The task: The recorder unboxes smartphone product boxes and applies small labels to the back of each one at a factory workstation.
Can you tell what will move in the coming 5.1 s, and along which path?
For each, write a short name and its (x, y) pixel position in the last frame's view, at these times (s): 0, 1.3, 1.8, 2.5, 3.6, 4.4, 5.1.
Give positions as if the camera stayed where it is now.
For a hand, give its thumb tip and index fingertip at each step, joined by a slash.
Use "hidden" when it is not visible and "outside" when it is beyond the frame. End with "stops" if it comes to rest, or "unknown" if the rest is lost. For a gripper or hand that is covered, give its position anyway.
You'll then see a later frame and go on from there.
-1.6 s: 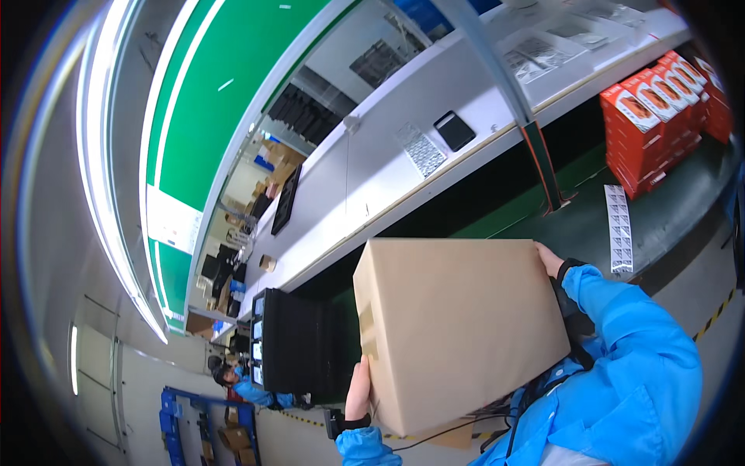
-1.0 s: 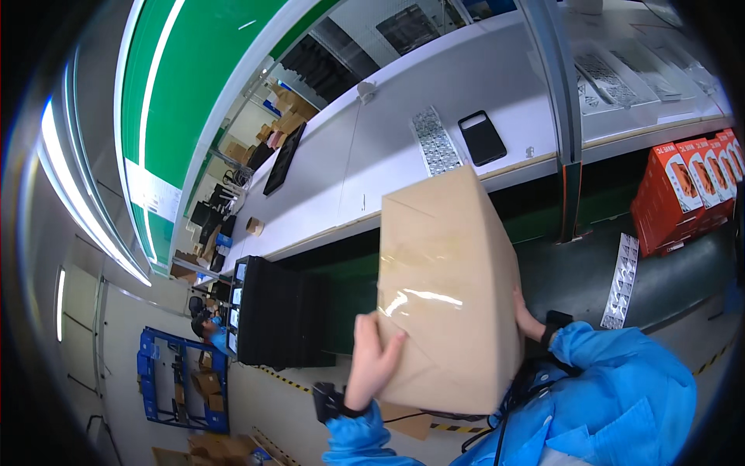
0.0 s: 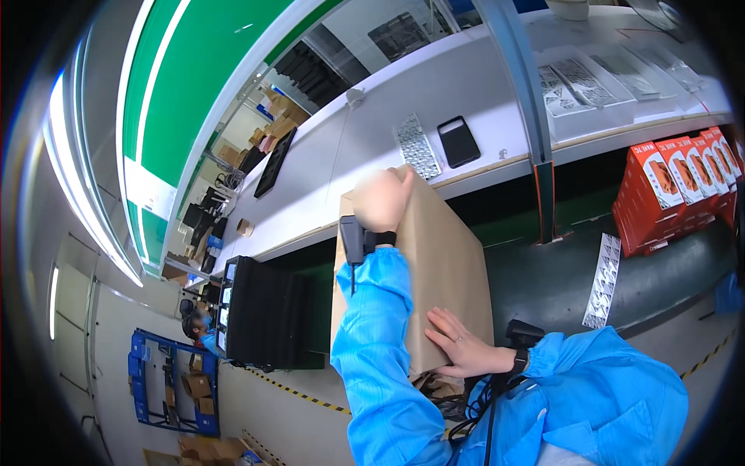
brown kraft wrapping paper: (428, 270) (404, 281) (414, 278) (400, 286) (401, 292) (406, 271) (393, 290)
left hand: (410, 169)/(393, 179) (350, 343)/(348, 335) (353, 337)/(350, 329) (349, 339)/(343, 332) (344, 337)/(342, 332) (324, 465)/(321, 455) (424, 360)/(415, 358)
right hand: (435, 369)/(423, 331) (412, 205)/(421, 220) (567, 231)/(562, 233) (519, 262)/(514, 242) (533, 370)/(532, 365) (387, 463)/(382, 456) (505, 366)/(502, 367)

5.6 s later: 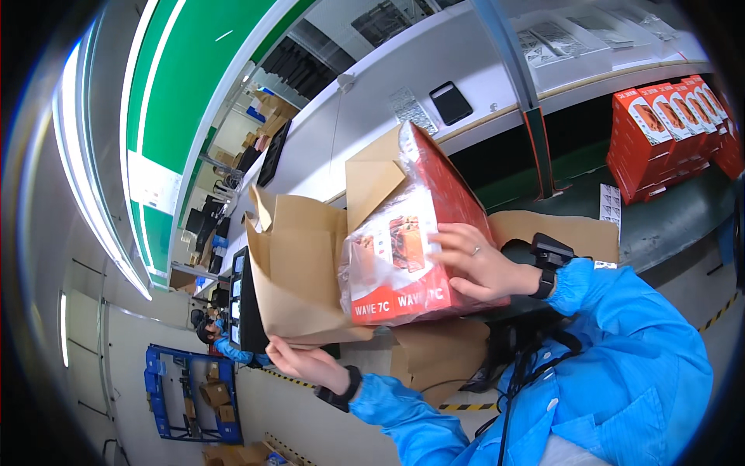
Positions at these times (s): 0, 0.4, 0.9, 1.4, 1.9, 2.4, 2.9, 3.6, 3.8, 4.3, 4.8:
brown kraft wrapping paper: (312, 262) (366, 215) (377, 190) (380, 218) (395, 248) (414, 287) stops
bagged bundle of red phone boxes: (413, 268) (420, 264) (428, 297) (428, 345) (432, 340) (437, 296) (446, 266) (477, 251) (497, 265) (617, 282) (648, 385)
left hand: (268, 340)/(284, 341) (266, 313)/(261, 312) (369, 239)/(358, 213) (381, 250)/(364, 218) (377, 248)/(355, 213) (393, 330)/(360, 291) (338, 320)/(334, 312) (383, 320)/(384, 317) (448, 332)/(452, 321) (488, 314)/(511, 312) (567, 295)/(559, 285)
right hand: (454, 273)/(439, 252) (456, 280)/(438, 261) (479, 202)/(477, 180) (461, 180)/(457, 179) unknown

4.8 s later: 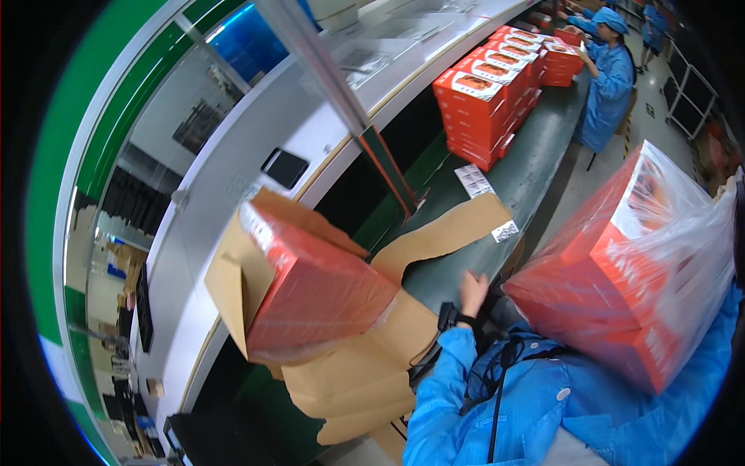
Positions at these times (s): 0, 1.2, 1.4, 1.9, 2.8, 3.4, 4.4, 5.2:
brown kraft wrapping paper: (349, 367) (349, 367) (349, 367) (349, 367) (349, 367) (349, 367) (349, 367) (269, 311)
bagged bundle of red phone boxes: (623, 268) (498, 166) (438, 161) (467, 70) (446, 154) (441, 192) (446, 148) (446, 148)
left hand: (488, 277)/(475, 276) (450, 295)/(446, 285) (433, 264)/(438, 262) (444, 222)/(397, 228) (366, 209)/(365, 214) (458, 317)/(454, 320) (414, 316)/(406, 308) (266, 296)/(254, 280)

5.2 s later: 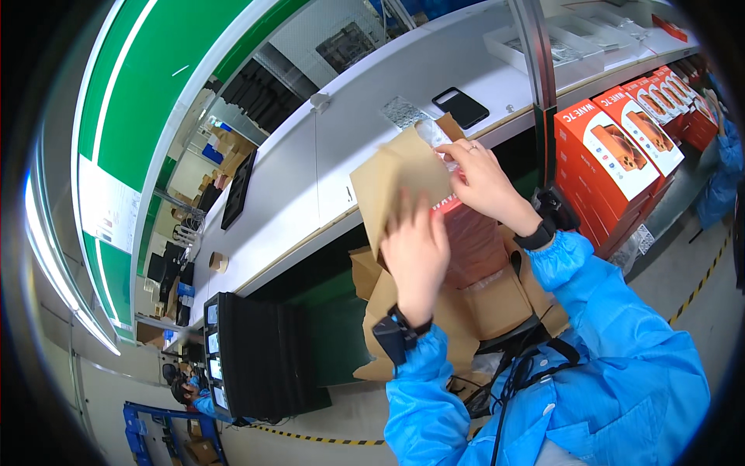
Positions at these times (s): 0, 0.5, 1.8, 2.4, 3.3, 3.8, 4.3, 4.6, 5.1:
brown kraft wrapping paper: (402, 233) (383, 273) (388, 279) (386, 276) (307, 398) (317, 381) (311, 371) (309, 423) outside
bagged bundle of red phone boxes: (463, 227) (429, 223) (431, 226) (449, 224) (449, 239) (472, 220) (481, 205) (464, 224) (464, 224)
left hand: (427, 215)/(417, 197) (334, 191)/(324, 179) (349, 204)/(348, 196) (399, 304)/(392, 296) (321, 445)/(314, 441) (322, 428)/(313, 424) (324, 423)/(316, 417) outside outside
right hand: (454, 173)/(442, 154) (418, 175)/(414, 161) (383, 185)/(391, 178) (351, 155)/(365, 162) (418, 208)/(398, 198) (442, 191)/(425, 174) (479, 120)/(458, 132) (569, 287)/(542, 194) (478, 385)/(465, 367)

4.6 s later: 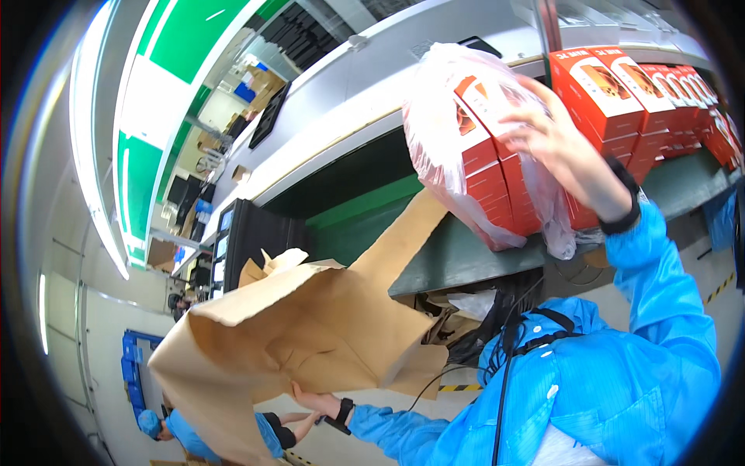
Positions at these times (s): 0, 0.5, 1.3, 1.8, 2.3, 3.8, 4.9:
brown kraft wrapping paper: (297, 332) (378, 462) (453, 462) (455, 450) outside (584, 463) (415, 328)
left hand: (292, 383)/(290, 373) outside (507, 413)/(474, 404) (471, 426)/(467, 416) (558, 421)/(556, 410) (522, 420)/(501, 422) (455, 358)/(451, 356)
right hand: (533, 141)/(517, 84) (465, 311)/(455, 285) (495, 422)/(480, 411) (541, 401)/(519, 356) (547, 389)/(539, 386) (535, 444)/(510, 439) (520, 334)/(520, 333)

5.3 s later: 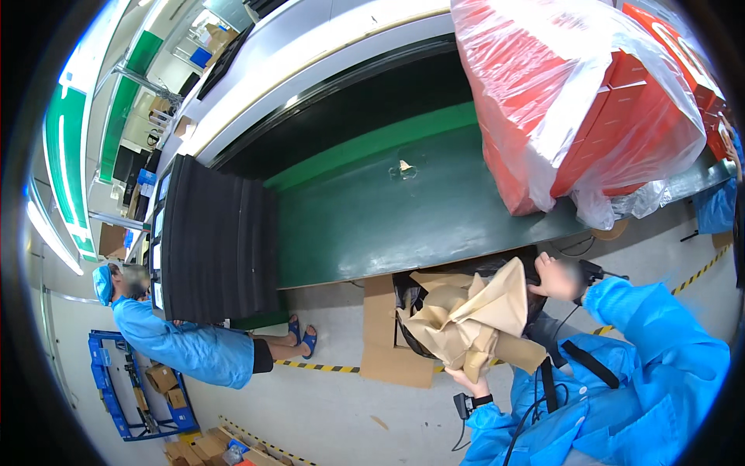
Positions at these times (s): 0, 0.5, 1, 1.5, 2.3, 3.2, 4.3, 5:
brown kraft wrapping paper: (471, 317) (502, 282) (477, 304) (468, 309) hidden hidden hidden hidden
bagged bundle of red phone boxes: (570, 105) (570, 105) (570, 105) (570, 105) (570, 105) (529, 55) (456, 131) (479, 139)
black trash bag: (506, 285) (484, 301) (488, 290) (496, 291) (495, 298) (495, 298) hidden hidden
left hand: (474, 353)/(450, 357) (499, 310)/(485, 302) (514, 300)/(511, 298) (502, 314)/(500, 313) (575, 197)/(558, 173) outside (512, 221)/(506, 220) (503, 237)/(499, 241)
right hand: (534, 286)/(539, 267) (548, 279)/(540, 274) (537, 316)/(530, 318) (519, 346)/(516, 334) (676, 206)/(657, 168) (645, 52)/(615, 33) (581, 160)/(578, 153) (588, 193)/(579, 186)

